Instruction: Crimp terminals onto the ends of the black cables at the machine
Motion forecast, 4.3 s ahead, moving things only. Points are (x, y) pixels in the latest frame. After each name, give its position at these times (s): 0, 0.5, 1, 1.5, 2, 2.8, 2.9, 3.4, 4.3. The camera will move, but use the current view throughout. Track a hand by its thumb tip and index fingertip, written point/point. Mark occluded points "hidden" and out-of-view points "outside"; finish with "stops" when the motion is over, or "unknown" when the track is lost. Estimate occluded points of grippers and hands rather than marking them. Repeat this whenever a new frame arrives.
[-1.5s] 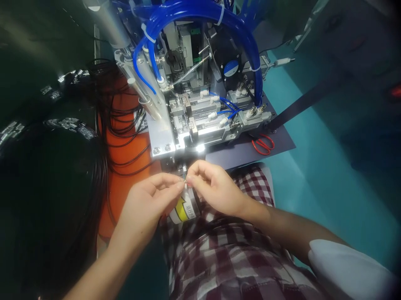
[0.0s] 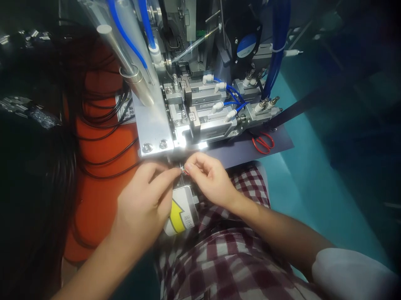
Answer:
black cable with thin exposed wire ends: (182, 169) (183, 170) (183, 169) (183, 169) (182, 169) (183, 169) (183, 169) (182, 181) (187, 189)
left hand: (170, 179)/(182, 173) (167, 181)/(181, 172) (168, 180)/(180, 171) (169, 179)/(180, 171) (169, 178)/(180, 171) (168, 179)/(180, 172) (168, 179)/(180, 171) (180, 185)/(175, 182) (188, 193)/(186, 201)
right hand: (185, 165)/(189, 174) (185, 165)/(190, 174) (184, 166)/(189, 174) (185, 168)/(188, 172) (186, 169)/(186, 171) (186, 166)/(190, 170) (184, 167)/(190, 170) (186, 180)/(186, 184) (184, 194)/(193, 191)

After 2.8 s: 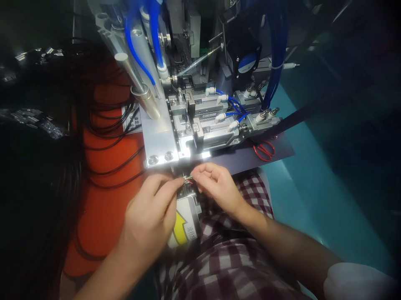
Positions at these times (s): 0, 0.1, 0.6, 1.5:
black cable with thin exposed wire ends: (187, 178) (186, 178) (187, 192) (191, 200)
left hand: (172, 189)/(184, 181) (172, 189)/(184, 181) (184, 196)/(179, 193) (193, 205)/(190, 212)
right hand: (189, 175)/(194, 179) (188, 176)/(193, 180) (191, 191)/(191, 195) (189, 206)/(198, 201)

